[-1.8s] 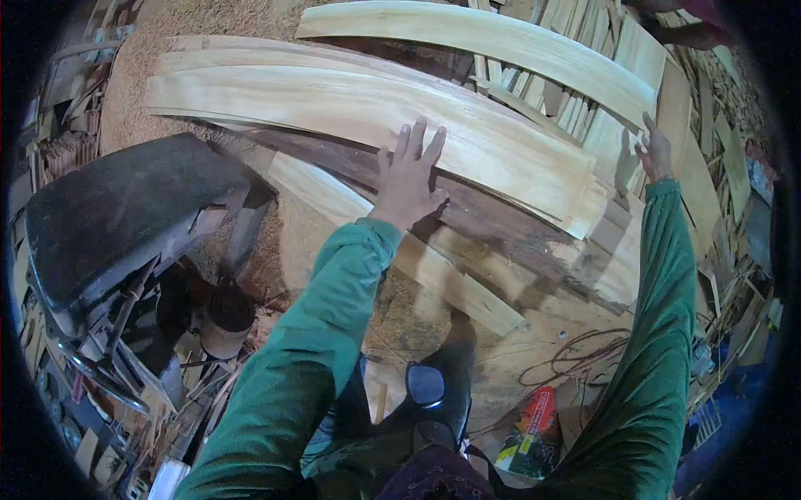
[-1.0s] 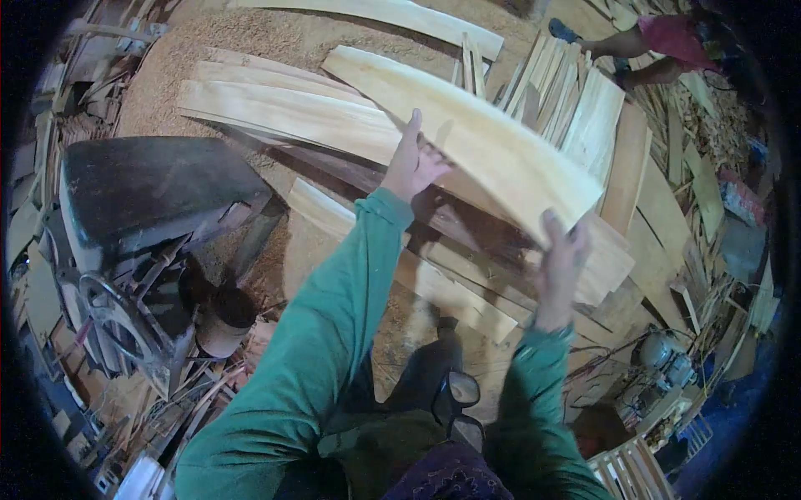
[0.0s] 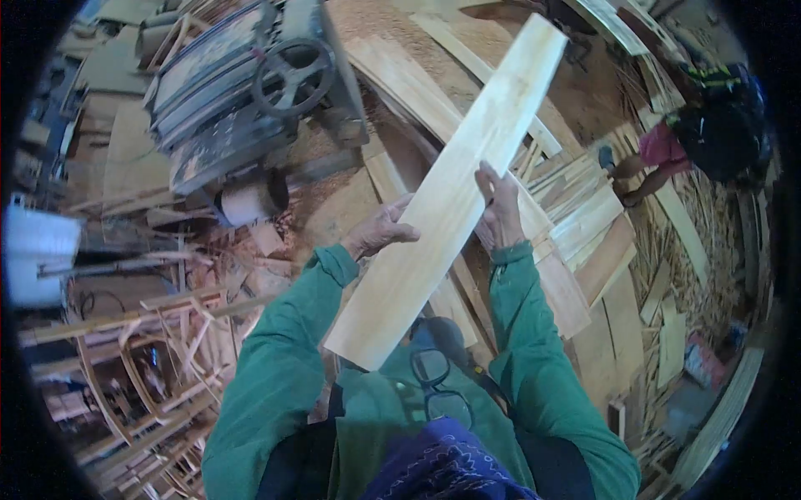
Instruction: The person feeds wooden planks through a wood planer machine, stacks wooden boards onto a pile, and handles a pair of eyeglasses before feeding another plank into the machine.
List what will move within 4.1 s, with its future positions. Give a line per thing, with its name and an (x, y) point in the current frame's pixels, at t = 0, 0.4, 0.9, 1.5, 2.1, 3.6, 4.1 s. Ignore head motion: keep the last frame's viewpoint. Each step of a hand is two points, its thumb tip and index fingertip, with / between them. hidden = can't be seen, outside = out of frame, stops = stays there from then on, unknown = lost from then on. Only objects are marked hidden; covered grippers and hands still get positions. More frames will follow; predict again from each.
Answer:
wide pale wooden plank: (453, 187) (419, 177) (351, 224) (277, 260) (286, 277) (281, 237) (276, 223)
left hand: (419, 233)/(429, 198) (328, 304)/(333, 268) (279, 367)/(266, 341) (282, 418)/(282, 424) (289, 418)/(290, 427) (258, 315)/(269, 328) (251, 291)/(266, 304)
right hand: (486, 163)/(486, 159) (425, 155)/(420, 144) (288, 213)/(280, 219) (251, 289)/(252, 290) (269, 287)/(271, 296) (251, 226)/(252, 235) (280, 327)/(293, 337)

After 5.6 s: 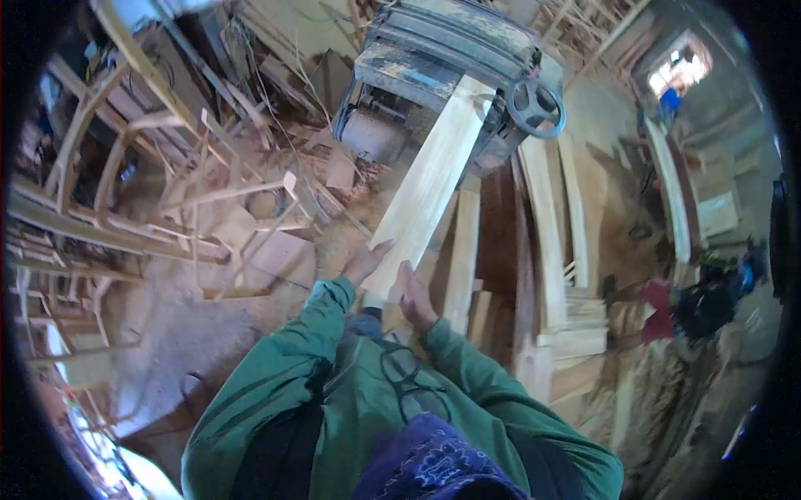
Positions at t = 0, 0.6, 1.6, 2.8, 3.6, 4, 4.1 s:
wide pale wooden plank: (433, 172) (443, 162) (457, 128) (469, 114) (475, 101) (478, 86) (475, 92)
left hand: (392, 241)/(382, 247) (395, 242)/(392, 245) (411, 204)/(404, 210) (434, 159)/(415, 163) (455, 131)/(432, 139) (453, 116)/(442, 98) (453, 113)/(443, 97)
right hand: (403, 271)/(405, 262) (422, 254)/(413, 262) (442, 203)/(431, 214) (482, 328)/(476, 335) (481, 218)/(476, 230) (484, 167)/(470, 166) (479, 149)/(465, 147)

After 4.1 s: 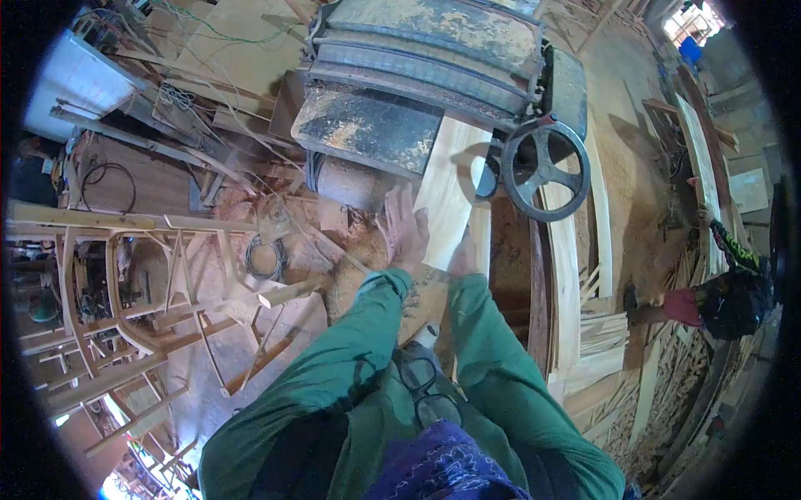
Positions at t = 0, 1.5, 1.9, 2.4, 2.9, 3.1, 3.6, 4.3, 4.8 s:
wide pale wooden plank: (458, 152) outside stops
left hand: (425, 212)/(407, 188) (454, 38)/(437, 13) (454, 38)/(437, 12) (453, 37)/(435, 12) (455, 36)/(438, 11) (456, 37)/(440, 12) (456, 37)/(441, 10) (459, 37)/(440, 11) (462, 39)/(443, 13)
right hand: (471, 228)/(452, 226) (473, 275)/(469, 285) (482, 305)/(474, 311) (583, 289)/(573, 290) (632, 90)/(627, 92) (609, 63)/(605, 67) (590, 51)/(587, 53) (584, 56)/(583, 58) (583, 31)/(581, 35)

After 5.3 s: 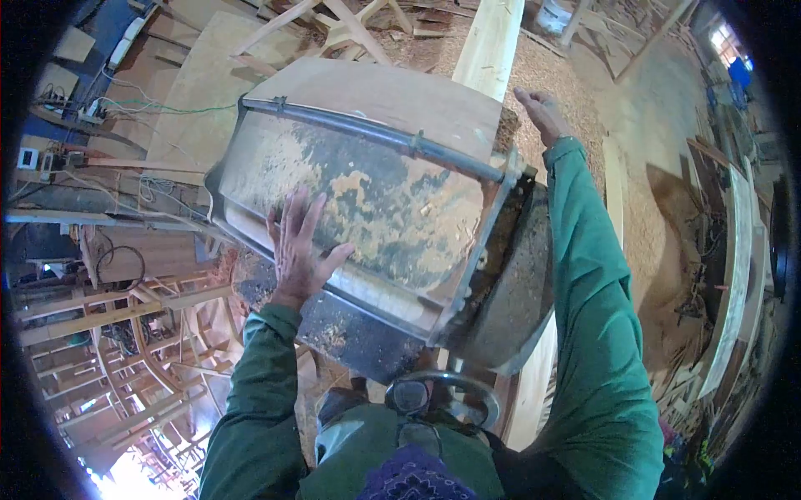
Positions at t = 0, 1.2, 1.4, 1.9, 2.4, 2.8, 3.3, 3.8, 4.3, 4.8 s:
wide pale wooden plank: (491, 40) (612, 154) (603, 294) (430, 463) (421, 466) (438, 430) (446, 431) (429, 468) stops
black-framed eyeglasses: (413, 416) (413, 416) (413, 416) (413, 416) (413, 416) (413, 416) (413, 416) (413, 416) (413, 416) outside
left hand: (347, 247)/(322, 196) (347, 247)/(322, 196) (348, 246)/(322, 201) (334, 285)/(309, 235) (293, 401)/(291, 388) (290, 431)/(290, 426) (296, 440)/(297, 438) (340, 434)/(340, 430) (410, 482)/(408, 477) outside
right hand: (515, 91)/(522, 108) (636, 172)/(635, 182) (611, 339)/(608, 335) (429, 498)/outside (422, 477)/(422, 477) (433, 449)/(433, 447) (438, 455)/(443, 454) (400, 482)/(395, 481) outside outside

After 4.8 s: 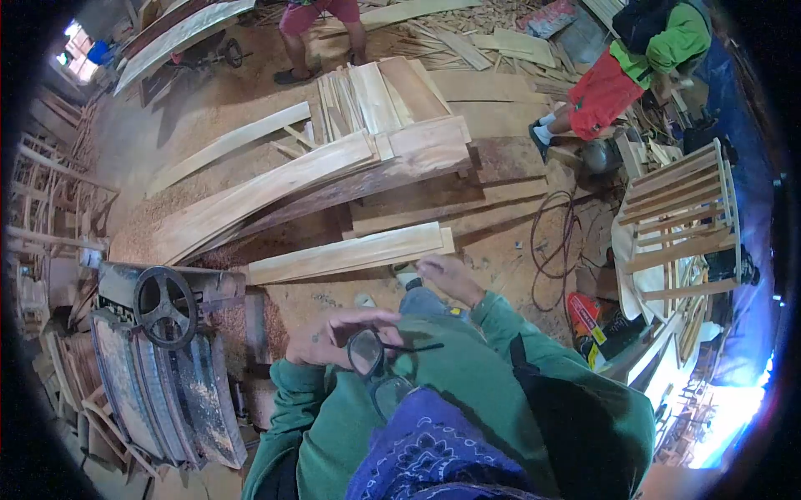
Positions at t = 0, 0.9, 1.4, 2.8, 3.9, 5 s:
black-framed eyeglasses: (379, 375) (433, 320) (468, 298) (484, 244) (388, 236) hidden
left hand: (361, 373)/(394, 319) (348, 310)/(375, 278) (342, 337)/(352, 267) (310, 379)/(296, 360) (295, 270)/(311, 256) unknown
right hand: (422, 268)/(418, 266) (406, 331)/(382, 300) (371, 329)/(358, 309) (344, 414)/(315, 384) (412, 233)/(396, 233) unknown

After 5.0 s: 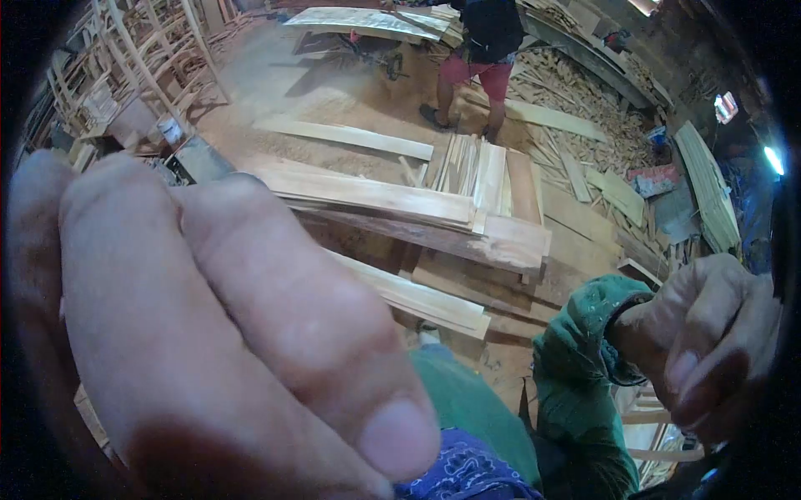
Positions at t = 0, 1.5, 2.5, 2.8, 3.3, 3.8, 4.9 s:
long pale wooden plank: hidden hidden hidden (315, 9) (315, 9) (315, 9) (448, 146)

